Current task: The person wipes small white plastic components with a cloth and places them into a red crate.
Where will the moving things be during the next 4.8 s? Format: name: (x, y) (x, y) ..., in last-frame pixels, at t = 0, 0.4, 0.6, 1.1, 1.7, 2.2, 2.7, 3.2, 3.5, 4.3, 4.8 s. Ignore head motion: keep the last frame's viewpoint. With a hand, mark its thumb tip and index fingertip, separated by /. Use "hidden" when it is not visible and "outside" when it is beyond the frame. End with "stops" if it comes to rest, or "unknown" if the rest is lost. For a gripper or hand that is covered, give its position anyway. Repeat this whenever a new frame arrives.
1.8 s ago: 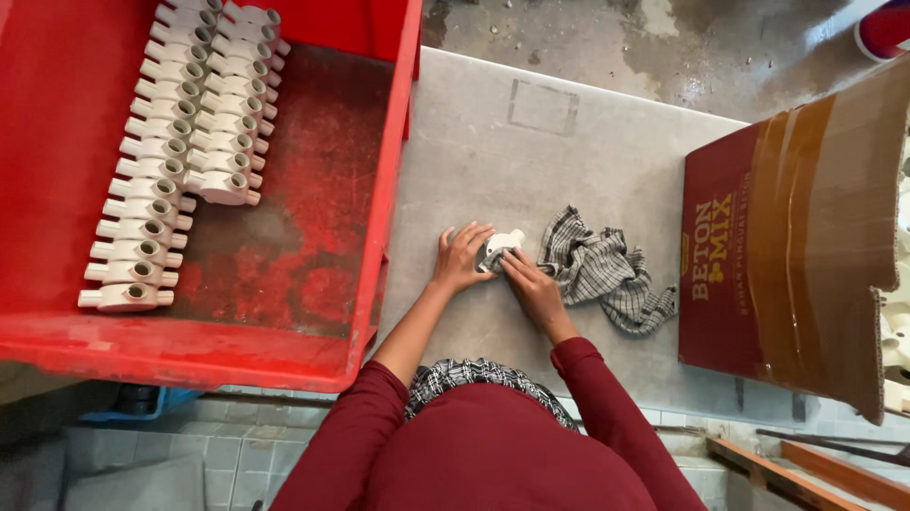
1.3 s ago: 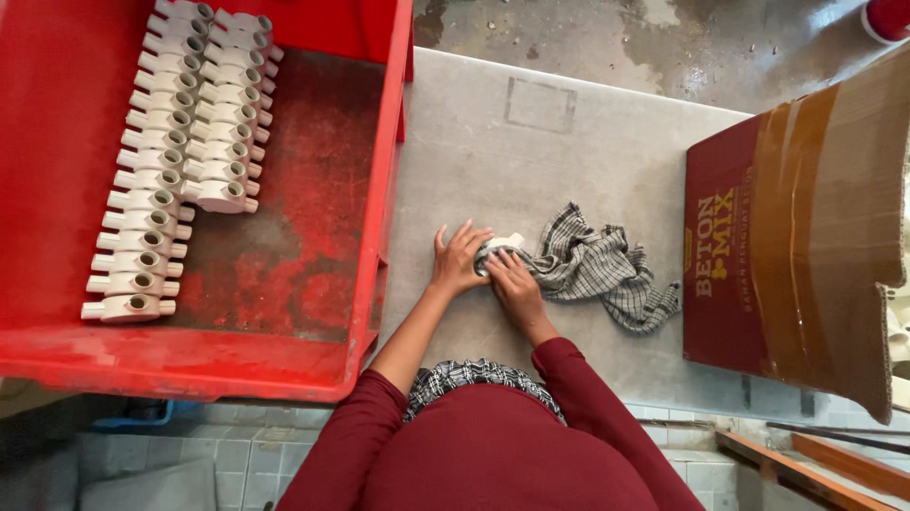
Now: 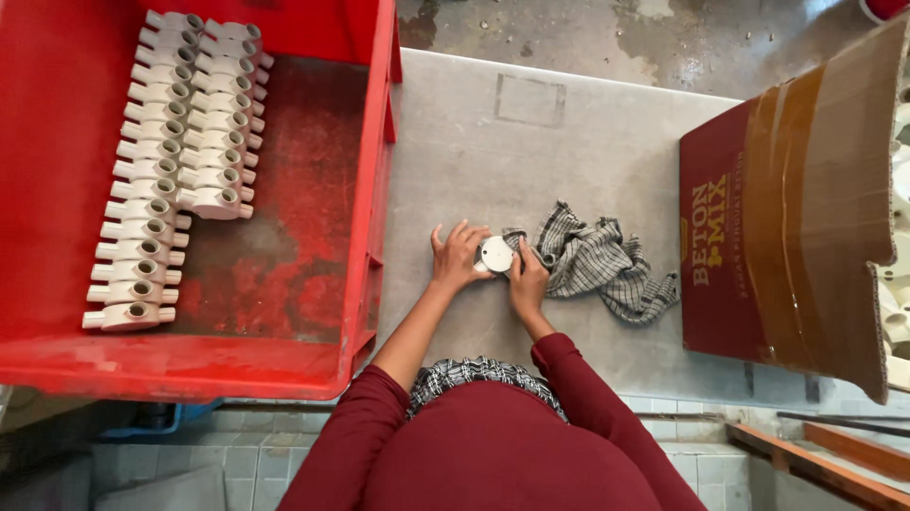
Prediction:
white round plastic junction box: (495, 254) (499, 252) (482, 256) (496, 246) (500, 253) (500, 252) (505, 252) (510, 252) (505, 250) (478, 275) (482, 278)
black and white checked cloth: (594, 261) (603, 261) (589, 261) (591, 262) (605, 260) (605, 264) (601, 261) (612, 259) (615, 259) (599, 258) (591, 260)
left hand: (488, 278)/(491, 235) (490, 275)/(478, 215) (485, 266)/(469, 214) (476, 268)/(483, 229) (494, 276)/(485, 230) (499, 276)/(485, 231) (485, 263)/(485, 233) (510, 280)/(505, 219) (517, 280)/(529, 239) (479, 298)/(465, 255) (485, 300)/(472, 256)
right hand: (517, 254)/(519, 235) (540, 249)/(538, 245) (484, 252)/(478, 242) (485, 281)/(474, 269) (535, 254)/(526, 249) (531, 281)/(525, 261) (487, 272)/(482, 262) (565, 290)/(563, 264) (560, 293)/(558, 273) (487, 284)/(485, 261) (493, 277)/(489, 248)

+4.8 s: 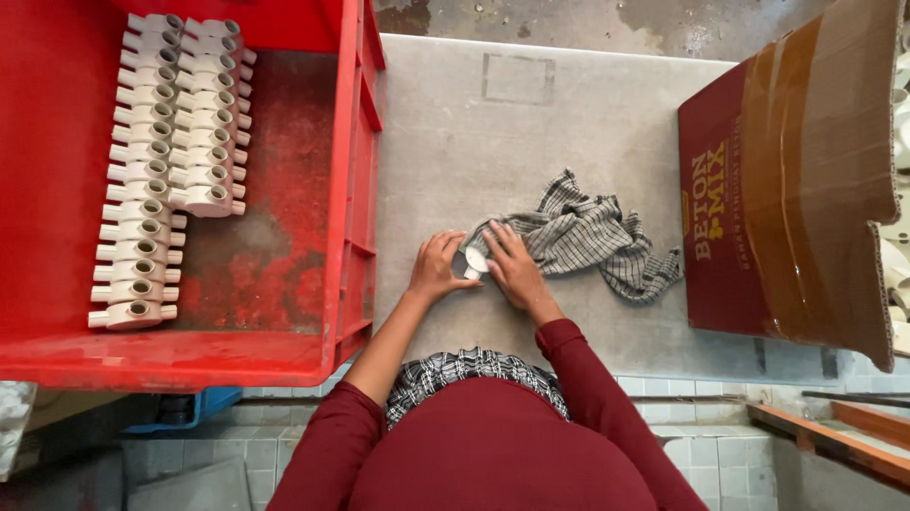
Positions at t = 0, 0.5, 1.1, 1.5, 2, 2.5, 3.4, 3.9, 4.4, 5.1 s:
white round plastic junction box: (476, 261) (485, 253) (477, 245) (472, 253) (483, 255) (472, 262) (489, 255) (499, 251) (494, 244) (489, 246)
left hand: (481, 283)/(466, 240) (480, 287)/(468, 239) (476, 282)/(459, 229) (481, 281)/(460, 228) (475, 286)/(460, 232) (475, 280)/(459, 239) (492, 274)/(484, 233) (501, 284)/(486, 232) (503, 274)/(480, 239) (489, 267)/(481, 233)
right hand: (487, 260)/(482, 230) (540, 228)/(540, 229) (490, 289)/(484, 266) (489, 254)/(484, 244) (505, 251)/(501, 244) (472, 256)/(468, 253) (489, 266)/(484, 254) (521, 270)/(516, 251) (511, 265)/(521, 245) (489, 261)/(487, 230)

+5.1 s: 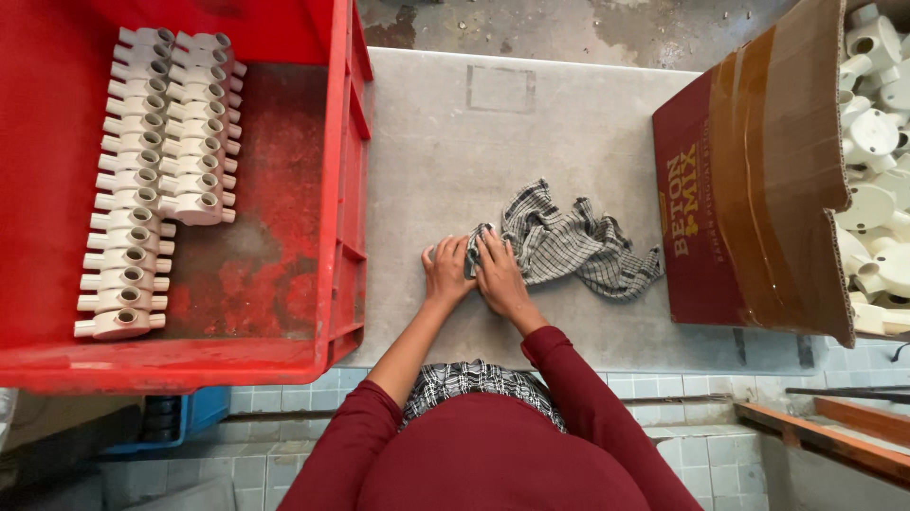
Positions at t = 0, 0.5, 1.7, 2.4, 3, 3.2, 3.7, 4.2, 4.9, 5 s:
white round plastic junction box: (476, 253) (485, 250) (243, 100) (123, 200) (134, 243) (153, 237) (164, 242) (186, 240) (178, 261) (178, 261)
black and white checked cloth: (572, 244) (602, 238) (584, 230) stops
left hand: (477, 273)/(468, 240) (492, 279)/(467, 216) (214, 103)/(208, 80) (102, 172)/(98, 156) (65, 187)/(122, 222) (73, 186)/(131, 221) (66, 194)/(127, 225) (129, 191)/(152, 219) (327, 74)/(310, 62) (433, 76)/(422, 62)
right hand: (476, 266)/(475, 237) (537, 230)/(545, 212) (319, 112)/(314, 55) (137, 190)/(172, 157) (185, 212)/(186, 217) (211, 208)/(214, 214) (219, 197)/(220, 201) (221, 204)/(255, 188) (321, 137)/(337, 105) (449, 159)/(475, 125)

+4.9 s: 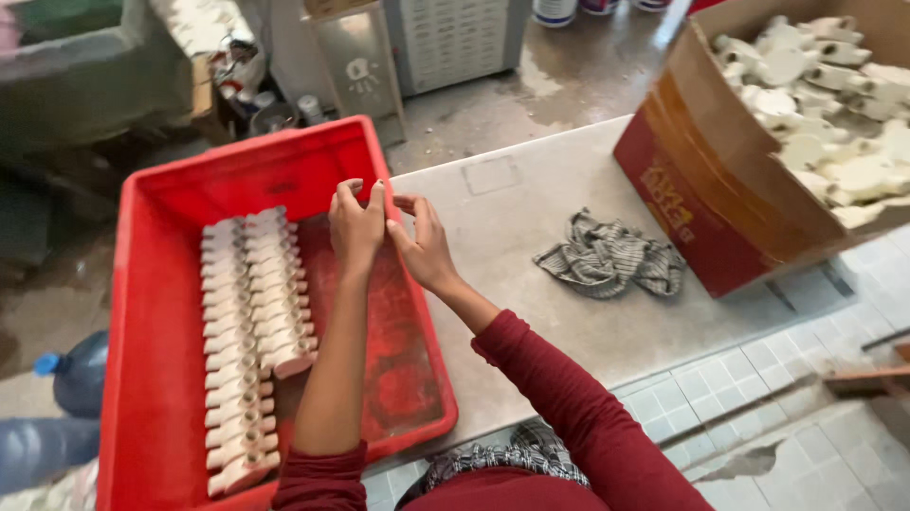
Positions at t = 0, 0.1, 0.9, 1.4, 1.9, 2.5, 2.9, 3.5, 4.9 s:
white round plastic junction box: hidden hidden (817, 87) (790, 106) (823, 81) (858, 10) (617, 122) (515, 302) (521, 306)
left hand: (378, 185)/(360, 185) (454, 155)/(439, 154) (804, 69)/(767, 73) (870, 46)/(793, 80) (868, 32)/(791, 76) outside/(817, 32) (609, 89)/(600, 136) (512, 265)/(510, 300) (522, 330)/(503, 293)
right hand: (390, 223)/(394, 199) (484, 202)/(493, 174) (815, 119)/(816, 112) (778, 111)/(770, 122) (812, 84)/(791, 104) (857, 41)/(826, 31) (633, 135)/(613, 124) (528, 291)/(527, 295) (552, 292)/(546, 288)

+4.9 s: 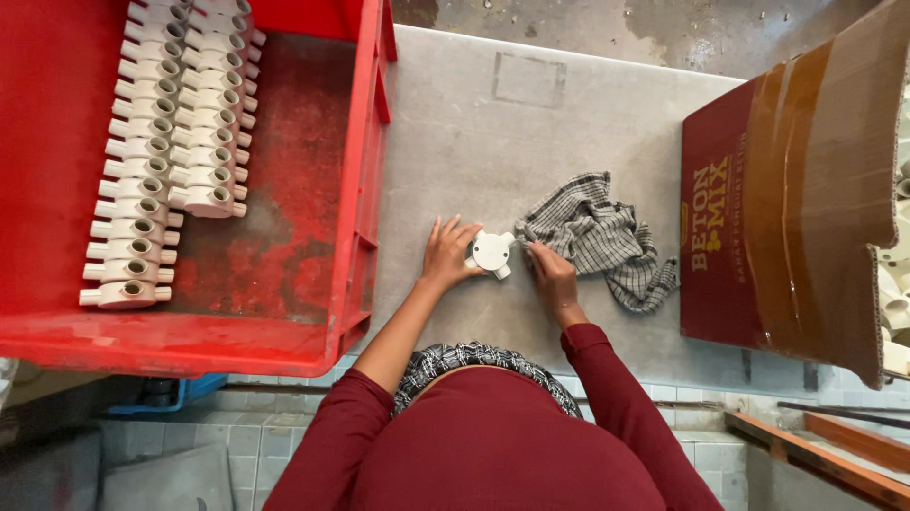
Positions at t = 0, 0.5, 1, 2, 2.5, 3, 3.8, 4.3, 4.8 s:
right hand: (531, 252)/(527, 245) (490, 262)/(493, 239) (485, 258)/(480, 244) (478, 273)/(481, 241) (487, 283)/(481, 257) (524, 247)/(525, 251) (524, 225)/(523, 216) (509, 281)/(495, 269) (512, 253)/(506, 229)

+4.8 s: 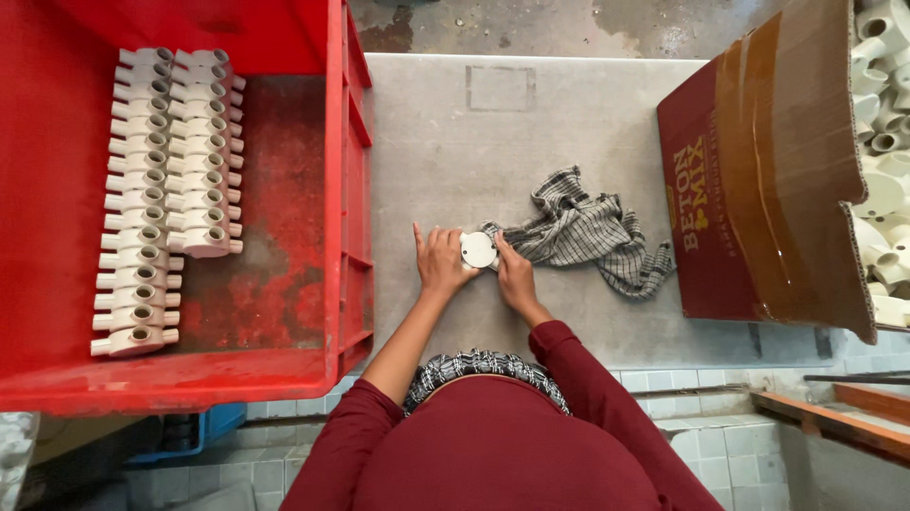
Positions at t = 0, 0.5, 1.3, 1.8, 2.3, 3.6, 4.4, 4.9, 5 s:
black and white checked cloth: (589, 231) (579, 230) (576, 232) (571, 228) (589, 234) (579, 235) (585, 234) stops
right hand: (502, 256)/(493, 234) (486, 247)/(483, 241) (504, 289)/(497, 284) (470, 258)/(460, 236) (532, 264)/(528, 259) (498, 265)/(495, 244) (493, 234)/(491, 224) (496, 242)/(478, 222) (495, 241)/(480, 223)

